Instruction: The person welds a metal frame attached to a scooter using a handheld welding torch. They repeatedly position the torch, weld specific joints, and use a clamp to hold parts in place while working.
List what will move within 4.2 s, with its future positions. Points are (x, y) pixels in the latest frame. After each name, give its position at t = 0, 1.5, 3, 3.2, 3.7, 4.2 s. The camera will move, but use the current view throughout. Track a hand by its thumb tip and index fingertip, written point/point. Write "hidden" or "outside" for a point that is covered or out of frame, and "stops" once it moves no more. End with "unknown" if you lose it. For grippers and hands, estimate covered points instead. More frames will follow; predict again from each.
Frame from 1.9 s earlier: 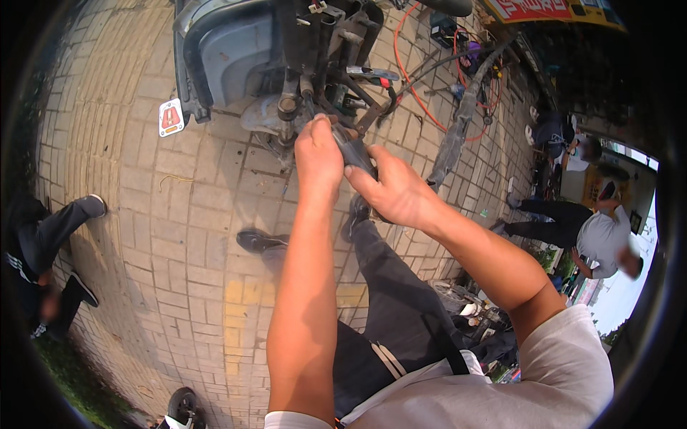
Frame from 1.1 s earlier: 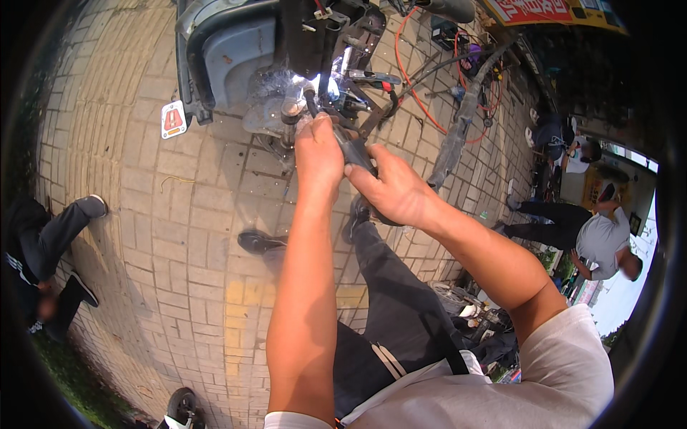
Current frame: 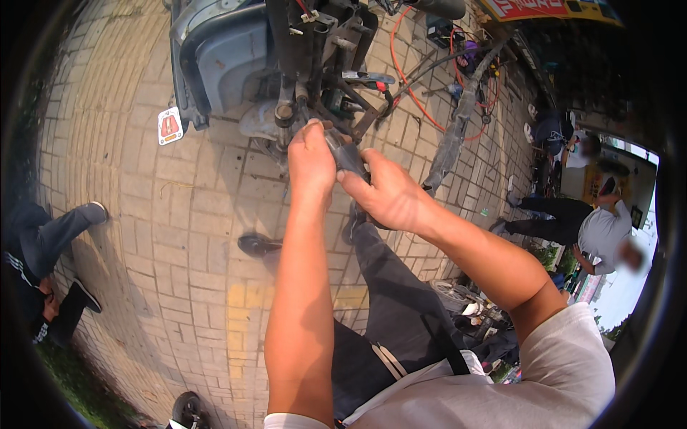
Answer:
left hand: (312, 120)/(331, 125) (316, 131)/(334, 134) stops
right hand: (343, 178)/(361, 175) (351, 187)/(363, 176) stops

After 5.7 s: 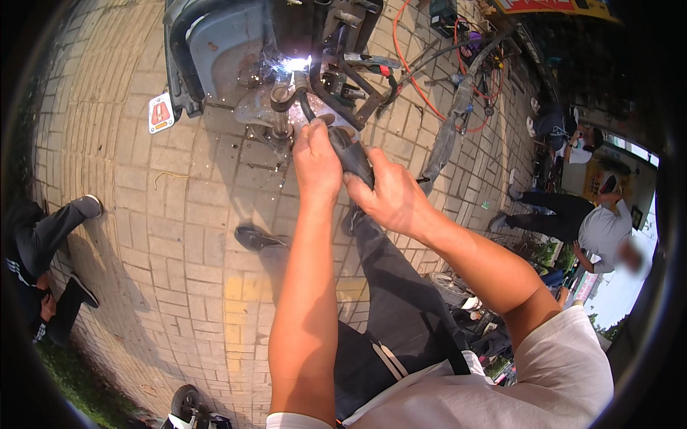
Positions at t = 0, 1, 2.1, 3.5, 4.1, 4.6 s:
black handheld welding torch: (343, 145) (344, 148) (343, 149) (342, 151) (350, 171) (471, 155)
left hand: (316, 121)/(332, 120) (316, 123)/(333, 121) (315, 126)/(332, 120) (314, 127)/(333, 123) (326, 149)/(339, 141) (387, 159)/(367, 145)
right hand: (349, 180)/(364, 154) (346, 182)/(364, 154) (346, 182)/(362, 152) (345, 185)/(361, 150) (363, 206)/(376, 168) (473, 189)/(471, 170)

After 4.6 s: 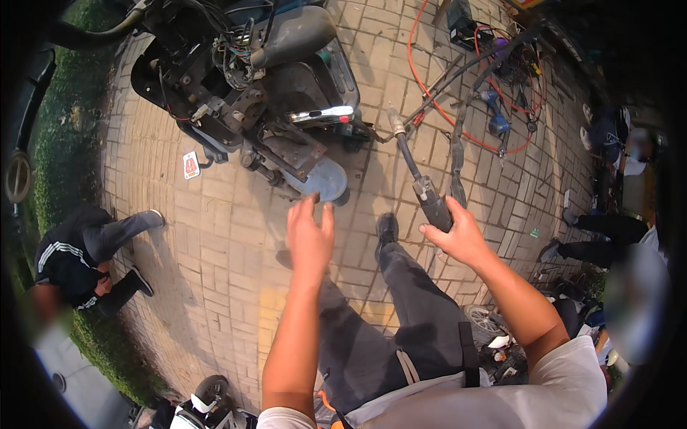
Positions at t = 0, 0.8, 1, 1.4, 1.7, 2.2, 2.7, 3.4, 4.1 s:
black handheld welding torch: (426, 193) (436, 158) (437, 155) (408, 178) (397, 169) (363, 156) (326, 147) (315, 150) (319, 151)
left hand: (325, 204)/(313, 193) (314, 172)/(303, 162) (297, 188)/(289, 176) (258, 213)/(255, 200) (262, 213)/(258, 198) (272, 213)/(259, 198) (303, 168)/(255, 194) (295, 151)/(243, 182) (300, 150)/(245, 182)
right hand: (420, 231)/(433, 208) (440, 186)/(441, 175) (442, 180)/(442, 167) (428, 198)/(423, 182) (409, 188)/(409, 175) (381, 165)/(372, 160) (334, 148)/(344, 161) (325, 140)/(339, 161) (331, 143)/(347, 160)

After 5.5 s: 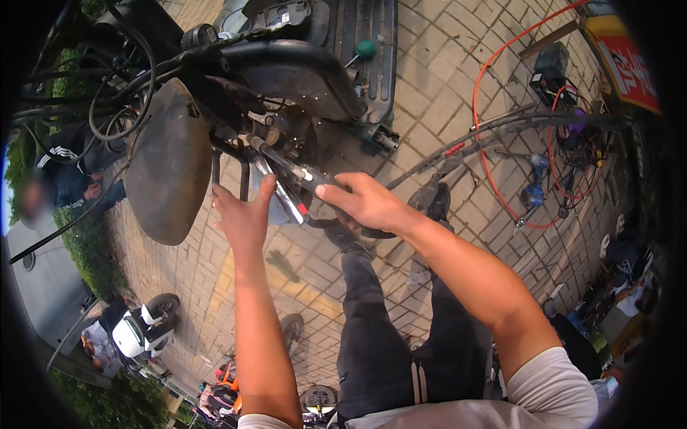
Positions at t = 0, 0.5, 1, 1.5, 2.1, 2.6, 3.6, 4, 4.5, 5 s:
black handheld welding torch: (309, 178) (294, 175) (296, 175) (301, 179) (299, 172) (298, 170) (299, 174) (296, 170) (296, 169) (312, 179)
right hand: (317, 187)/(335, 206) (301, 186)/(321, 203) (303, 184)/(322, 200) (310, 190)/(328, 206) (309, 181)/(329, 196) (307, 181)/(327, 194) (310, 186)/(329, 200) (306, 179)/(323, 199) (306, 179)/(322, 201) (319, 192)/(332, 209)

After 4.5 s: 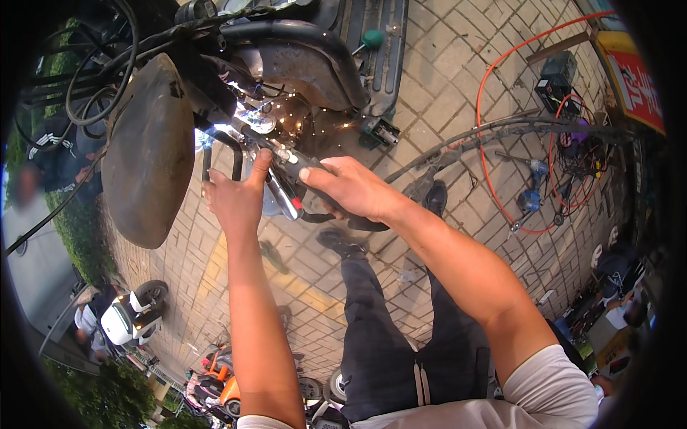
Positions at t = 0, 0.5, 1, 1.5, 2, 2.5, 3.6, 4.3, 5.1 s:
black handheld welding torch: (292, 160) (309, 172) (347, 262) (320, 187) (298, 155) (297, 149) (294, 153) (295, 164) (292, 162)
left hand: (269, 155)/(208, 173) (265, 164)/(210, 174) (247, 211)/(217, 184) (244, 208)/(233, 194) (273, 204)/(263, 192) (301, 197)/(296, 178) (299, 164)/(300, 158) (247, 167)/(257, 163) (246, 166)/(254, 168)
right hand: (303, 172)/(318, 196) (316, 187)/(328, 205) (342, 280)/(354, 253) (322, 208)/(333, 182) (304, 174)/(318, 150) (298, 167)/(316, 148) (305, 166)/(316, 149) (301, 166)/(319, 152) (299, 166)/(318, 151)

